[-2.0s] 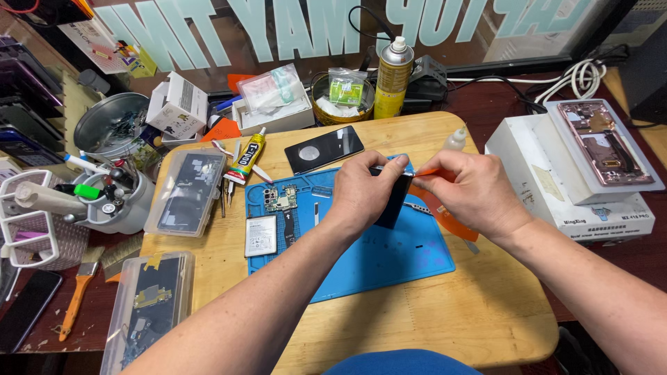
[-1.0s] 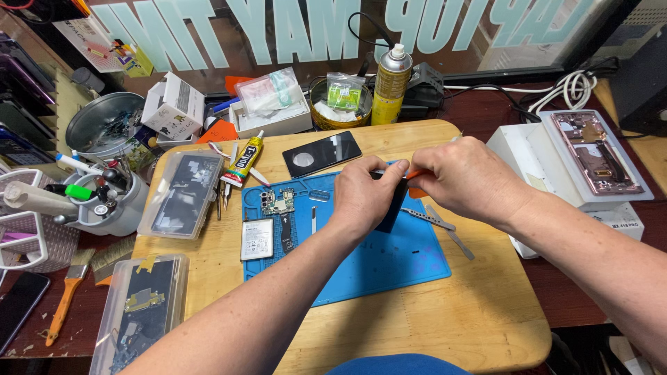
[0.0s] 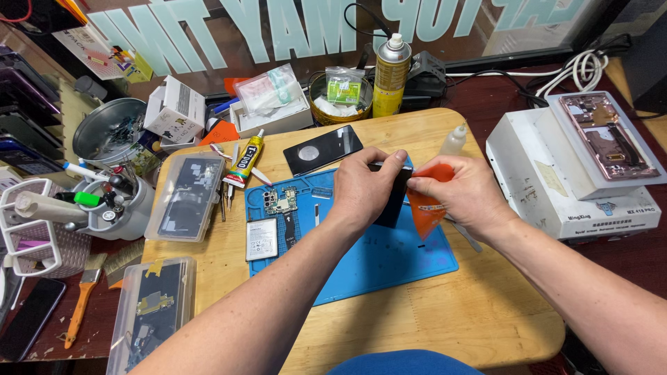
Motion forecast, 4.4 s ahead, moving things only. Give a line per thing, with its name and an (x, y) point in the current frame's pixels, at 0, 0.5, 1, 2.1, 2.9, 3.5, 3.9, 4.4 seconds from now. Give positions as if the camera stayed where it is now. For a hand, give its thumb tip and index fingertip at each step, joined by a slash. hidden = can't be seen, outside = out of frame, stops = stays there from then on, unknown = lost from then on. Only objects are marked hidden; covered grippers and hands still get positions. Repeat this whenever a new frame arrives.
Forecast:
orange plastic sheet: (428, 203) (431, 207) (430, 207) (442, 200) (428, 169) (441, 182) (446, 188) (438, 180)
left hand: (404, 154)/(393, 166) (405, 157)/(393, 169) (404, 162)/(392, 171) (404, 158)/(391, 169) (404, 159)/(387, 173) (391, 149)/(389, 157) stops
right hand: (414, 184)/(412, 182) (417, 180)/(415, 176) (415, 188)/(412, 184) (419, 177)/(417, 171) (411, 177)/(421, 170) (420, 175)/(422, 171) (415, 171)/(420, 166) (414, 170)/(417, 164)

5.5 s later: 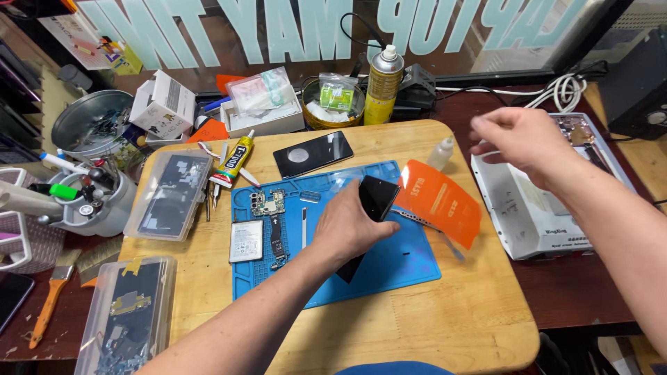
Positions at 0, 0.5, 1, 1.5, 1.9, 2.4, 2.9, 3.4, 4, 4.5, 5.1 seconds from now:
black phone screen assembly: (367, 219) (344, 244) (343, 242) (343, 243) (343, 244) (343, 243) (343, 245) (345, 242) (373, 193) (369, 208) (367, 211)
orange plastic sheet: (440, 202) (419, 225) (425, 239) (417, 242) (421, 243) (416, 242) (414, 240) (416, 230) (450, 198) (424, 209) (420, 211)
small clear needle-tip bottle: (442, 154) (428, 157) (421, 209) (413, 209) (415, 210) (415, 211) (448, 175) (434, 165) (431, 157) stops
left hand: (395, 228)/(369, 192) (374, 244)/(350, 238) (370, 250)/(354, 237) (368, 254)/(353, 237) (367, 254)/(351, 235) (368, 253)/(352, 236) (369, 256)/(351, 237) (379, 248)/(341, 224) (394, 198)/(349, 145) (368, 164)/(367, 181) (363, 170)/(364, 184)
right hand: (471, 123)/(467, 126) (428, 158)/(430, 145) (416, 221)/(417, 204) (411, 223)/(412, 203) (410, 223)/(412, 202) (409, 227)/(410, 203) (448, 173)/(451, 150) (430, 178)/(451, 147) (422, 189)/(422, 175) (399, 189)/(406, 181) (398, 197)/(403, 189)

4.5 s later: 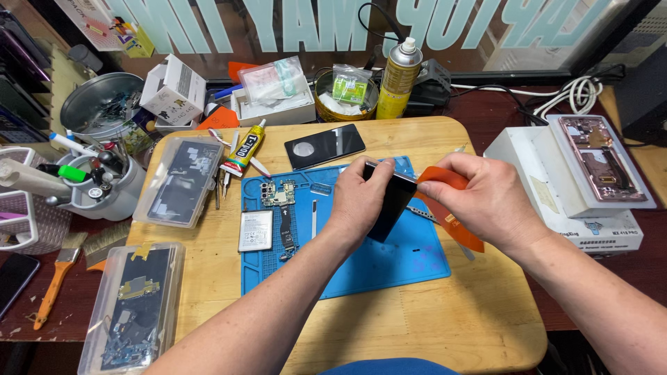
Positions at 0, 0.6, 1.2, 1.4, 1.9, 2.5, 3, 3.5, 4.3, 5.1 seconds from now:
orange plastic sheet: (448, 208) (444, 210) (441, 207) (432, 194) (431, 215) (431, 217) (435, 214) (433, 212) (438, 205) (438, 206)
right hand: (423, 187)/(431, 180) (421, 195)/(427, 187) (414, 189)/(419, 183) (410, 192)/(418, 184) (413, 192)/(421, 193) (418, 191)/(418, 190) (417, 191)/(419, 190) (416, 189)/(421, 185) (420, 176)/(420, 172) (416, 176)/(416, 173)

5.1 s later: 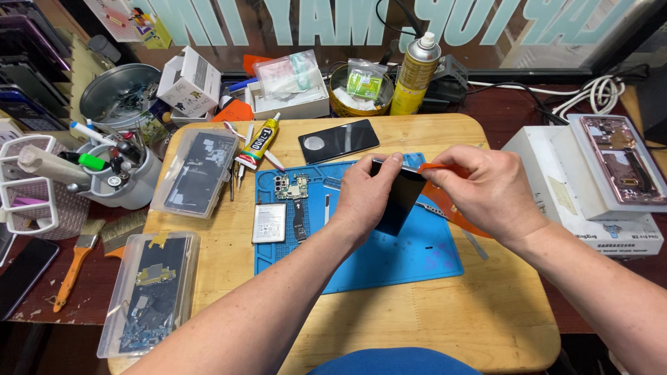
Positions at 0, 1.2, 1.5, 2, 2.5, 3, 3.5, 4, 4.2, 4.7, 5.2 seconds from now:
black phone screen assembly: (399, 201) (401, 200) (400, 201) (399, 200) (400, 198) (404, 225) (397, 233) (394, 234) stops
orange plastic sheet: (452, 202) (448, 200) (450, 203) (448, 201) (449, 198) (456, 242) (449, 254) (446, 250) (450, 248) (455, 243) (467, 238)
left hand: (399, 156)/(400, 167) (400, 154)/(402, 165) (400, 156)/(400, 169) (399, 154)/(401, 167) (401, 153)/(390, 150) (416, 247)/(388, 186) (411, 259)/(389, 204) (409, 259)/(388, 208) (407, 259)/(387, 204) (410, 253)/(389, 214) (420, 252)/(389, 214)
right hand: (431, 172)/(431, 168) (428, 173)/(431, 172) (424, 173)/(428, 172) (426, 172)/(429, 171) (428, 164)/(432, 164) (445, 207)/(441, 212) (431, 219)/(426, 224) (429, 220)/(423, 222) (428, 219)/(424, 223) (430, 213)/(427, 216) (463, 160)/(477, 149)

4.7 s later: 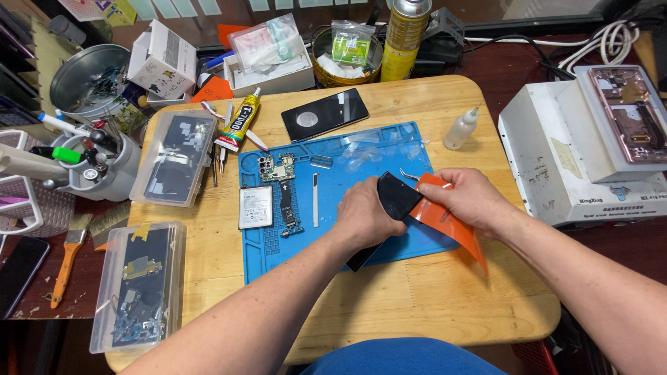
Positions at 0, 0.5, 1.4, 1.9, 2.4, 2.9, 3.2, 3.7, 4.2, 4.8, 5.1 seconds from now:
black phone screen assembly: (386, 211) (385, 216) (381, 217) (380, 216) (378, 214) (386, 202) (392, 189) (397, 183) (411, 187) (419, 188) (422, 187)
orange plastic sheet: (448, 218) (460, 212) (476, 219) (470, 222) (459, 218) (465, 190) (484, 191) (479, 200) (484, 199) (474, 188) (472, 178)
small clear needle-tip bottle: (461, 129) (472, 128) (531, 197) (509, 190) (496, 182) (534, 137) (497, 114) (466, 122) stops
left hand: (402, 231)/(379, 191) (412, 229)/(379, 192) (412, 225)/(397, 196) (410, 226)/(399, 199) (405, 224)/(395, 198) (412, 218)/(386, 165) (418, 213)/(386, 151) (408, 210)/(386, 143) (437, 173)/(406, 154) (418, 131)/(418, 152) (422, 136)/(416, 161)
right hand: (422, 188)/(419, 191) (456, 129)/(471, 116) (473, 206)/(468, 176) (467, 198)/(465, 170) (461, 199)/(455, 165) (516, 134)/(505, 126) (480, 122)/(495, 103) (484, 142)/(494, 124) (455, 166)/(454, 168) (455, 157)/(458, 153) (456, 157)/(461, 153)

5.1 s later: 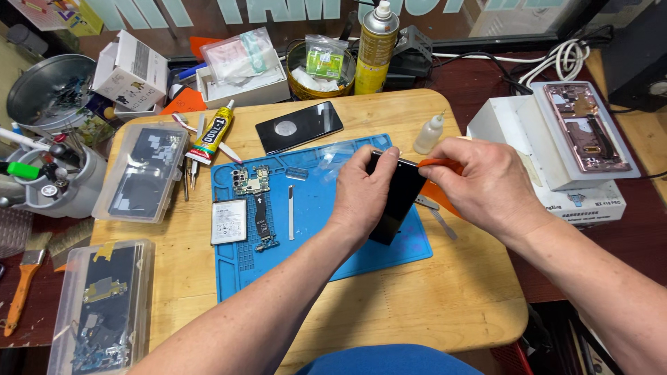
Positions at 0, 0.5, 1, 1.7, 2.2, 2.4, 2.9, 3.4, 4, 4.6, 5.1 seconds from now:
black phone screen assembly: (396, 200) (403, 191) (404, 189) (402, 189) (403, 188) (403, 188) (402, 208) (402, 197) stops
orange plastic sheet: (443, 191) (455, 205) (460, 203) (458, 188) (461, 200) (463, 197) (452, 202) (461, 204) (453, 198) stops
left hand: (395, 150)/(390, 174) (423, 208)/(369, 147) (418, 211)/(382, 156) (416, 210)/(385, 159) (417, 208)/(385, 157) (416, 208)/(386, 162) (433, 210)/(385, 169) (415, 217)/(385, 169) (413, 214)/(379, 164) (414, 213)/(383, 166) (414, 212)/(384, 172)
right hand: (427, 171)/(433, 166) (438, 172)/(439, 169) (435, 167)/(440, 164) (427, 168)/(431, 161) (434, 164)/(437, 162) (433, 165)/(441, 160) (432, 166)/(433, 161) (430, 171)/(434, 166) (431, 158)/(436, 162) (427, 172)/(434, 165) (431, 163)/(438, 163)

